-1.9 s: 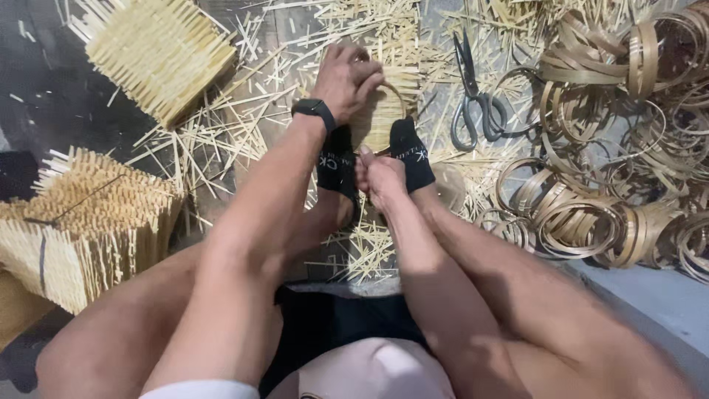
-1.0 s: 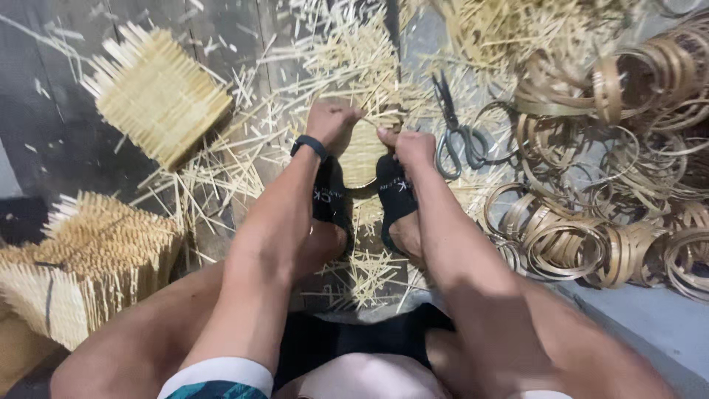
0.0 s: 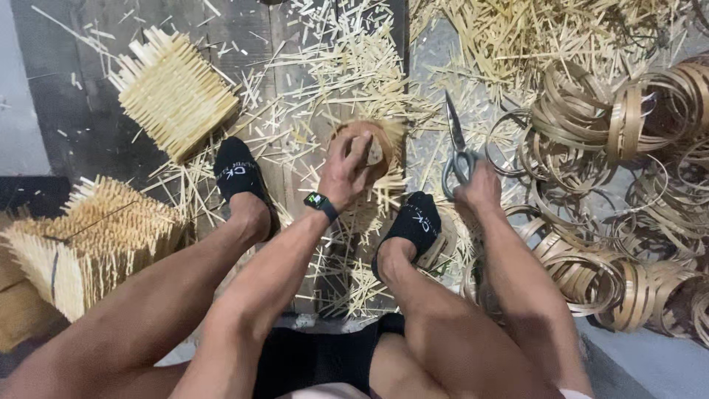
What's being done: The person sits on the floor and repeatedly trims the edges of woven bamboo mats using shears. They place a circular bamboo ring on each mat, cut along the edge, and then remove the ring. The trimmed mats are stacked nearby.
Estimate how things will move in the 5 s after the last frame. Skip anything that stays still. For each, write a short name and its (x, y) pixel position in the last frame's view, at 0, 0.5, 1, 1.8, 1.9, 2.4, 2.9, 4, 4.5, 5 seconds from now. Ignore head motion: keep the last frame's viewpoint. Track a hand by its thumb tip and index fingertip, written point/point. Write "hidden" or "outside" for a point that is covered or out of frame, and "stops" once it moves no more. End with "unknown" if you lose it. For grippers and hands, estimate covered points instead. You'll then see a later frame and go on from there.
large metal shears: (460, 151) (428, 160) (422, 160) (418, 145) (427, 146) (421, 145) (413, 142) (413, 144) (408, 144) (405, 145)
left hand: (368, 168)/(369, 133) (374, 172)/(354, 125) (374, 170)/(361, 132) (372, 170)/(370, 136) (371, 168)/(359, 132) (361, 169)/(373, 136) (371, 181)/(380, 151) (362, 170)/(375, 136) (371, 174)/(379, 146) (368, 182)/(384, 158)
right hand: (459, 183)/(474, 160) (433, 176)/(458, 160) (428, 178)/(452, 162) (437, 159)/(452, 149) (444, 163)/(457, 154) (438, 154)/(455, 148) (438, 156)/(450, 144) (430, 164)/(451, 148) (422, 168)/(448, 145) (423, 165)/(443, 146)

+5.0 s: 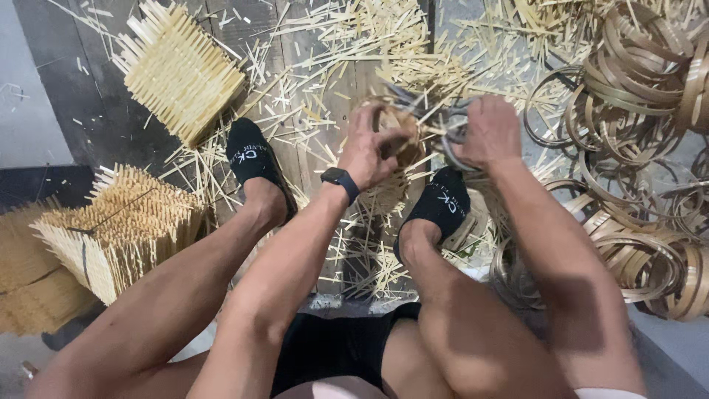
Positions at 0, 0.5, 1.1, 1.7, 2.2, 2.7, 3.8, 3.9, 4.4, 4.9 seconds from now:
large metal shears: (432, 115) (497, 89) (493, 93) stops
round wooden mold with block base: (388, 129) (384, 134) (394, 152) (386, 142) (403, 133) (431, 138) (375, 128) (375, 128) hidden hidden
woven bamboo mat: (390, 126) (386, 131) (395, 148) (385, 142) (384, 128) outside hidden hidden hidden hidden
bamboo ring: (388, 130) (382, 132) (394, 149) (385, 142) (384, 128) outside hidden hidden hidden hidden
woven bamboo mat: (181, 71) (181, 71) (181, 71) (181, 71) (181, 71) (181, 71) (177, 56) (151, 39) (374, 122) (373, 131)
left hand: (391, 159)/(409, 132) (382, 151)/(389, 117) (386, 115)/(384, 110) (368, 163)/(372, 156) (382, 123)/(383, 120) (275, 24)/(297, 18) (175, 73)/(179, 64) (148, 46)/(151, 46) (356, 149)/(347, 122) (344, 142)/(333, 140)
right hand: (453, 138)/(476, 115) (483, 123)/(526, 113) (420, 136)/(424, 136) (416, 150)/(416, 156) (394, 144)/(396, 135) (447, 136)/(436, 146) (402, 139)/(399, 148) (411, 132)/(407, 137) (412, 136)/(418, 134) (417, 141)/(424, 130)

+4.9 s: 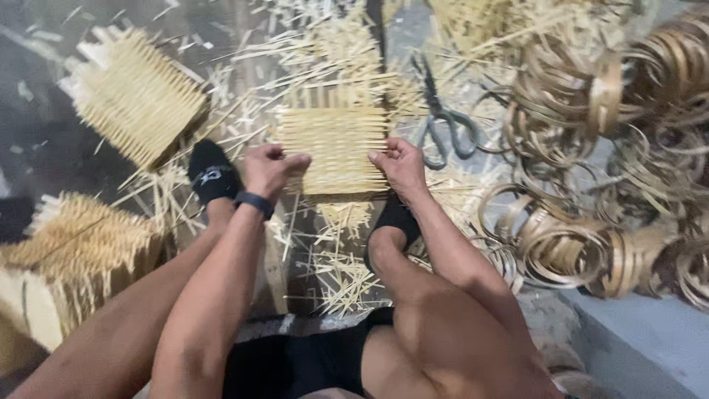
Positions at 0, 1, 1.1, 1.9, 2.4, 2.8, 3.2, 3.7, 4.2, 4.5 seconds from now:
bamboo ring: hidden (513, 173) (520, 167) (343, 153) (336, 143) (336, 145) (338, 143) (344, 141) (340, 148) (344, 149)
left hand: (306, 158)/(295, 157) (273, 123)/(213, 103) (320, 131)/(302, 106) (306, 93)/(296, 115) (299, 133)/(295, 127) (302, 142)/(296, 139) (303, 139)/(295, 134) (309, 134)/(302, 131) (341, 108)/(339, 101) (342, 109)/(339, 110)
right hand: (374, 154)/(379, 144) (529, 208)/(522, 198) (551, 193)/(538, 188) (373, 94)/(378, 134) (367, 132)/(374, 127) (371, 137)/(378, 133) (372, 136)/(378, 131) (376, 131)/(381, 126) (335, 172)/(335, 187) (334, 174)/(336, 190)

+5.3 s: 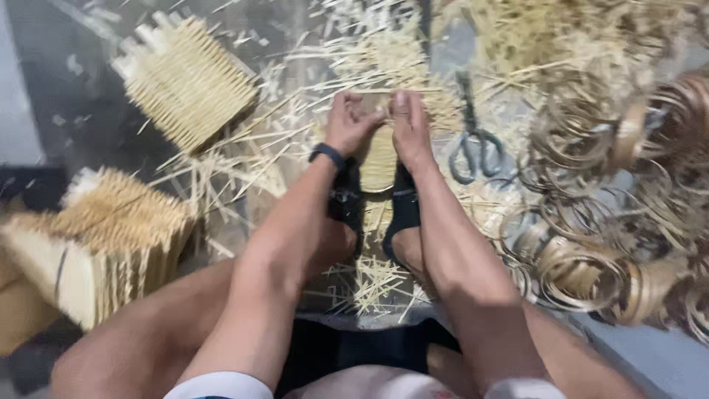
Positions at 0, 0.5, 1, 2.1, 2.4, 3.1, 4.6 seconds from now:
large metal shears: (471, 131) (471, 131) (471, 131) (452, 170) (432, 153) (434, 154) (437, 148)
woven bamboo mat: (378, 153) (364, 148) (388, 152) (397, 142) (397, 147) (392, 143) (391, 139)
left hand: (385, 109)/(361, 92) (352, 112)/(349, 126) (383, 151)/(382, 135) (386, 172)/(380, 137) (385, 180)/(391, 143) (374, 169)/(391, 131) (386, 171)/(388, 132)
right hand: (399, 100)/(397, 101) (365, 109)/(381, 118) (535, 156)/(545, 145) (446, 185)/(466, 173) (446, 174)/(464, 159) (443, 171)/(465, 156) (450, 167)/(463, 150)

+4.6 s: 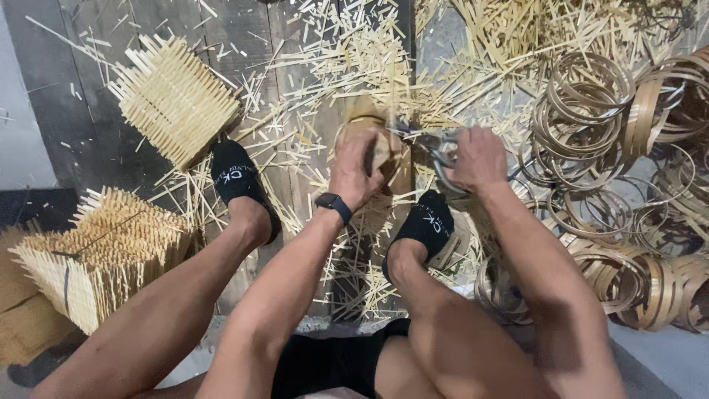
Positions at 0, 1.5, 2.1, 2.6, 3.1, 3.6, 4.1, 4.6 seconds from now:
large metal shears: (432, 144) (468, 137) stops
round wooden mold with block base: (371, 146) (389, 172) (378, 172) (379, 180) (389, 191) (395, 193) (402, 174) (380, 179)
woven bamboo mat: (370, 140) (381, 169) (371, 170) (371, 173) (364, 170) (362, 165) (336, 139) hidden
bamboo ring: (370, 146) (381, 169) (371, 170) (371, 173) (364, 170) (362, 165) (336, 139) hidden
left hand: (376, 172)/(374, 131) (371, 143)/(371, 135) (347, 171)/(354, 168) (352, 180)/(362, 181) (349, 174)/(347, 164) (347, 140)/(349, 145) (288, 85)/(302, 94) (350, 150)/(357, 150)
right hand: (447, 163)/(460, 144) (412, 165)/(414, 152) (396, 169)/(395, 177) (395, 188)/(392, 189) (394, 176)/(395, 181) (357, 181)/(365, 175) (406, 175)/(404, 176) (392, 161)/(382, 157)

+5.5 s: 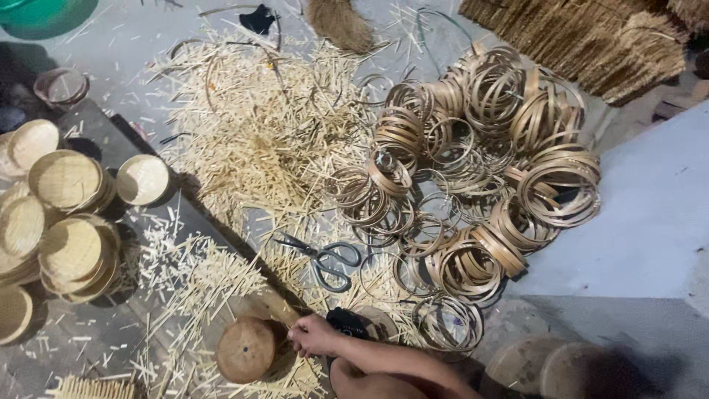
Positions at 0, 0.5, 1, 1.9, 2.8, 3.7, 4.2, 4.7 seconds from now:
woven bamboo mat: (94, 389) (81, 392) (68, 394) (253, 298) (246, 332) (244, 322) (244, 332) (245, 335)
woven bamboo mat: hidden hidden hidden (200, 355) outside stops
right hand: (283, 331)/(285, 338) (283, 331)/(283, 340) (281, 323)/(283, 331) (281, 295)/(275, 283) (267, 318)/(269, 302) (276, 308)/(277, 298) (279, 306)/(283, 296) (389, 249)/(392, 247)

